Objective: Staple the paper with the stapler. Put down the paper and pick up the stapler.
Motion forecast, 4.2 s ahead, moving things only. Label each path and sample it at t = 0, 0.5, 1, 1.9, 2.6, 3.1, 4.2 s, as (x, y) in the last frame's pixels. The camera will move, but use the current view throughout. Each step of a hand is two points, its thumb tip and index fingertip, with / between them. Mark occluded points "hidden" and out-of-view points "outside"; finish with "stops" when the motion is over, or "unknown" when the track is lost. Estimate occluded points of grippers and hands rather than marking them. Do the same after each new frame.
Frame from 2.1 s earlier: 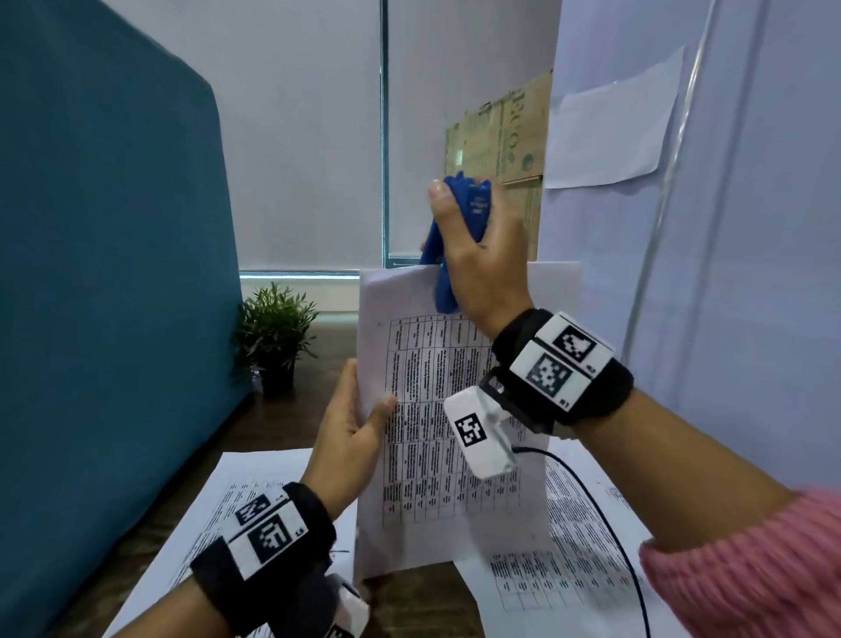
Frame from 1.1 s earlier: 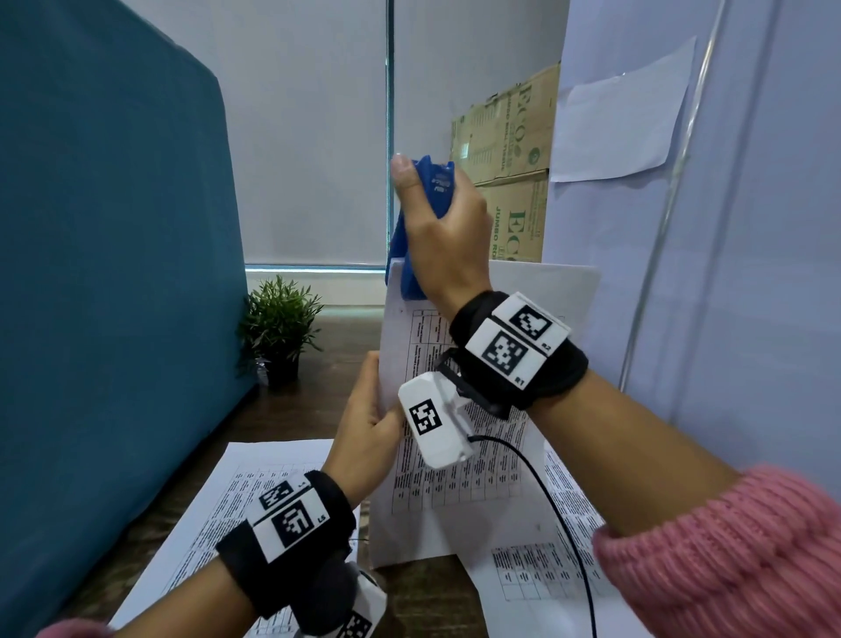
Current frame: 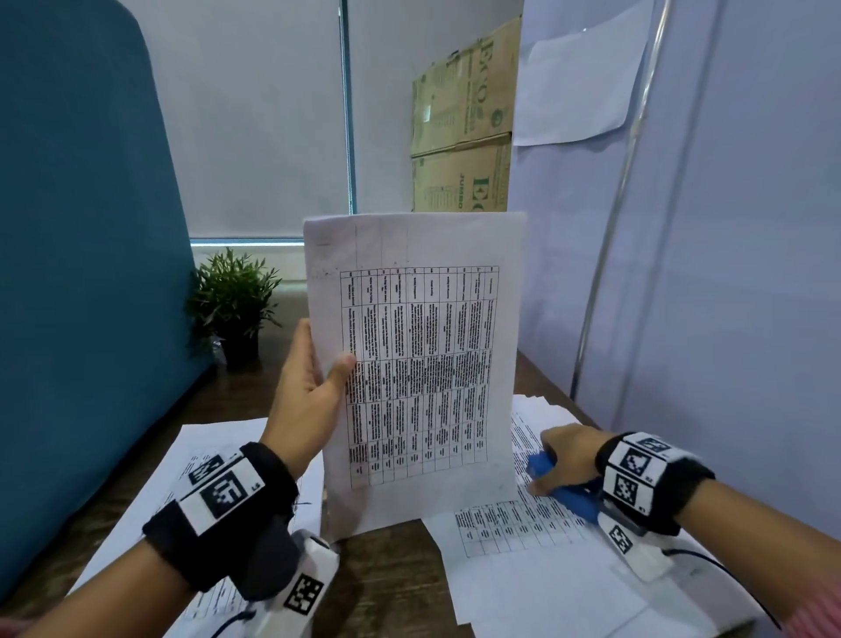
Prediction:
blue stapler: (565, 487) (562, 486) (562, 486) hidden (564, 483) (511, 460) (449, 474)
set of printed sheets: (415, 371) (354, 309) (221, 480) (205, 533) (228, 504) stops
set of printed sheets: (515, 497) (515, 497) (515, 497) (515, 497) (501, 480) (521, 530) (522, 536)
left hand: (351, 350)/(348, 321) (277, 282)/(263, 253) (182, 418)/(173, 381) (224, 467)/(227, 424) (463, 534)/(485, 495) (513, 635)/(544, 580) outside/(492, 538)
right hand: (526, 490)/(550, 466) (445, 406)/(437, 395) (303, 527)/(306, 507) (375, 486)/(392, 486) (541, 499)/(539, 454) (477, 451)/(490, 451) (429, 477)/(452, 473)

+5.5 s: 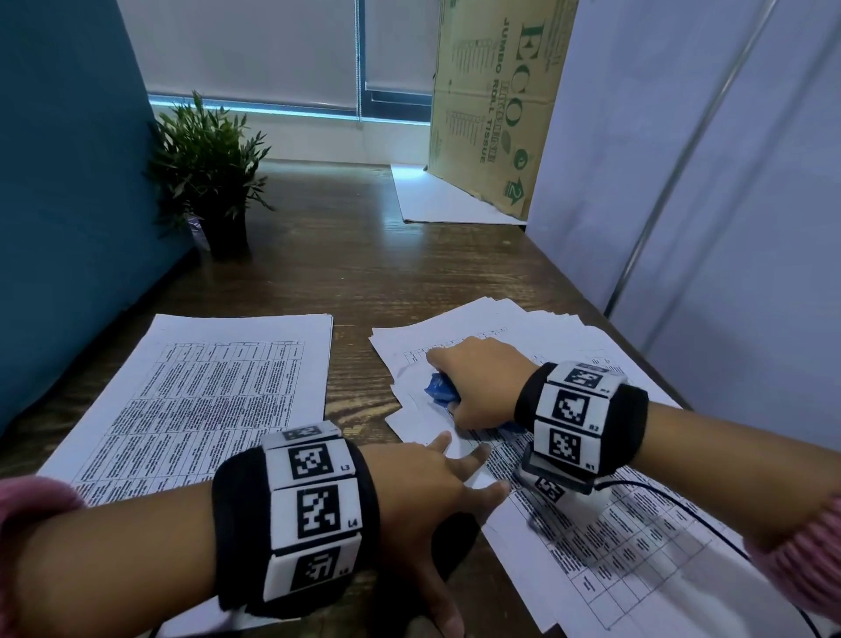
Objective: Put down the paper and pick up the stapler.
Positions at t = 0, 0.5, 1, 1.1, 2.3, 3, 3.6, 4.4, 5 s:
blue stapler: (470, 406) (475, 404) (466, 402) (468, 403) (523, 375) (524, 354) hidden hidden hidden
right hand: (450, 398)/(446, 376) (440, 397)/(457, 383) (447, 396)/(448, 380) (443, 396)/(454, 381) (495, 380)/(494, 359) (431, 379)/(427, 384) (452, 391)/(442, 394) (441, 378)/(436, 384) (437, 381)/(436, 384)

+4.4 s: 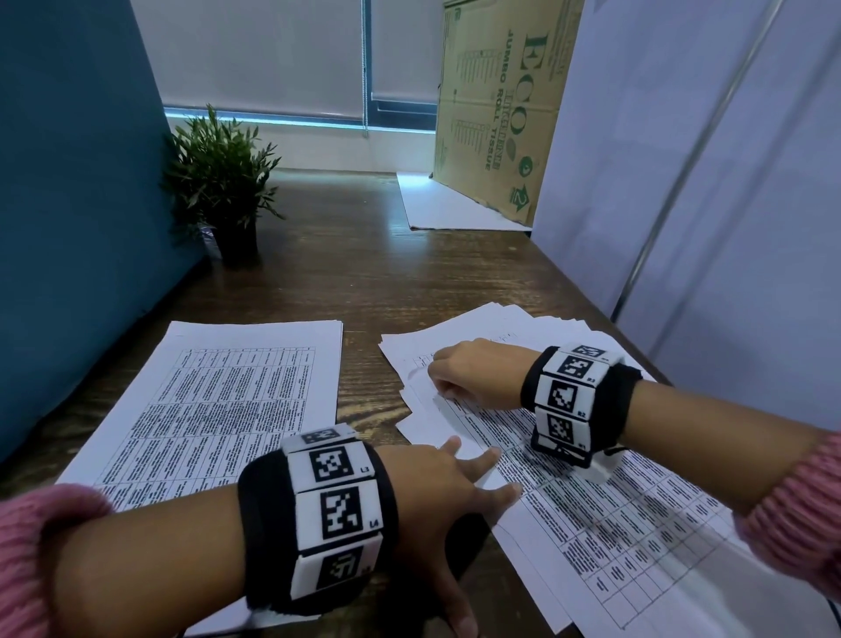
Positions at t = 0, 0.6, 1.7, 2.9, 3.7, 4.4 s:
blue stapler: hidden hidden hidden (529, 379) (481, 407) (474, 402)
right hand: (450, 383)/(445, 389) (446, 387)/(445, 389) (450, 381)/(450, 383) (499, 382)/(505, 369) (448, 410)/(462, 398) (447, 411)/(450, 393)

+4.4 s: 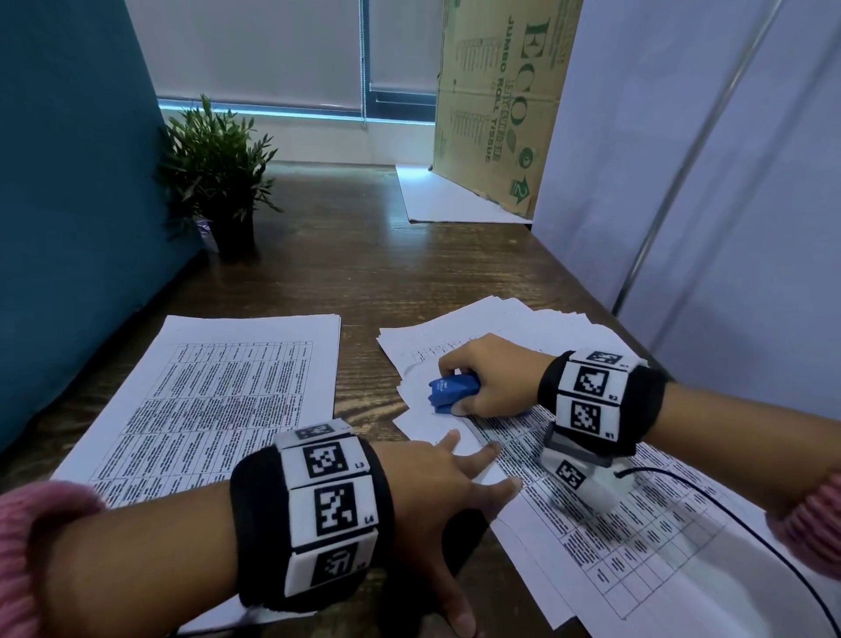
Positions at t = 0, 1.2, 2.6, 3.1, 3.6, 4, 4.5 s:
blue stapler: (473, 396) (493, 391) (519, 380) stops
right hand: (446, 406)/(449, 387) (461, 404)/(472, 385) (475, 346)/(469, 358) (480, 356)/(469, 366) (480, 359)/(465, 369) (468, 375)/(470, 372) (471, 363)/(479, 369)

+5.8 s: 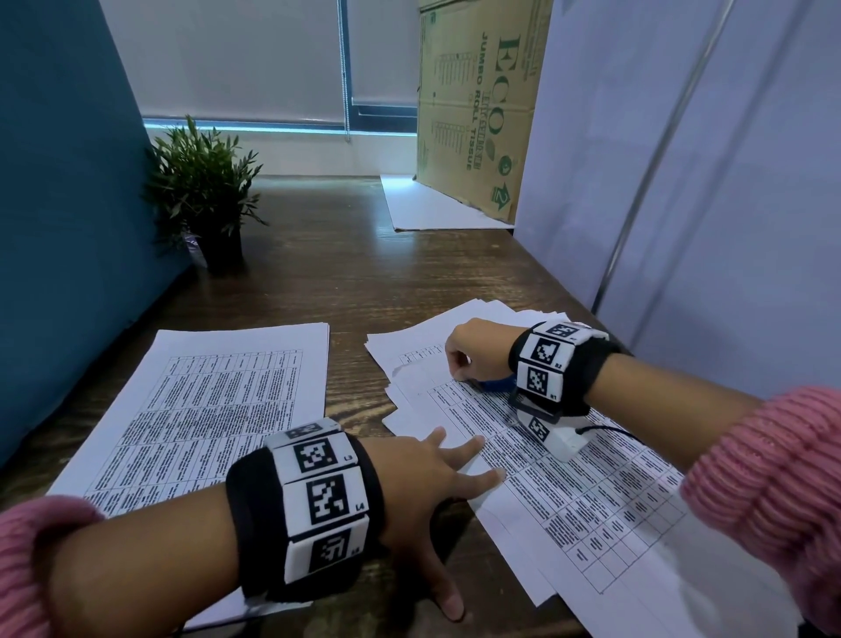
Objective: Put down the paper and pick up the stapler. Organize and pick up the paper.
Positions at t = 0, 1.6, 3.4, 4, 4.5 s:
blue stapler: (499, 383) (499, 383) (499, 383) (515, 374) (515, 372)
set of printed sheets: (555, 471) (555, 471) (555, 471) (547, 457) (550, 445)

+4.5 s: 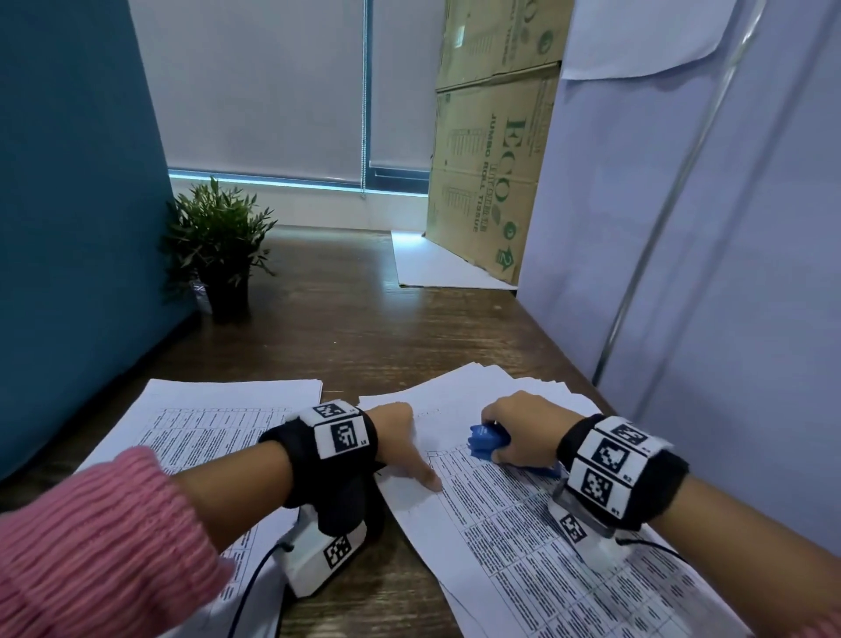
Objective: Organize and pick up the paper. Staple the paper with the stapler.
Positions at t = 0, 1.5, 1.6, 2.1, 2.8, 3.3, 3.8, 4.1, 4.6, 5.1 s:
blue stapler: (510, 447) (657, 519) (657, 519) (657, 519) (657, 519) (603, 464) (641, 306) hidden hidden hidden
set of printed sheets: (545, 533) (420, 292) (416, 296) (409, 297) (398, 335) (392, 331) (396, 340) (397, 343) (406, 346) (415, 349)
left hand: (442, 485)/(413, 440) (322, 230)/(311, 186) (317, 221)/(313, 148) (303, 247)/(298, 204) (308, 319)/(316, 280) (308, 321)/(318, 281) (305, 322)/(303, 289) (303, 324)/(294, 291) (307, 327)/(296, 299) (318, 333)/(310, 302)
right hand: (488, 448)/(488, 433) (492, 258)/(522, 209) (487, 242)/(522, 195) (488, 255)/(505, 214) (556, 314)/(555, 303) (559, 431)/(585, 430) (582, 274)/(604, 263) outside outside outside

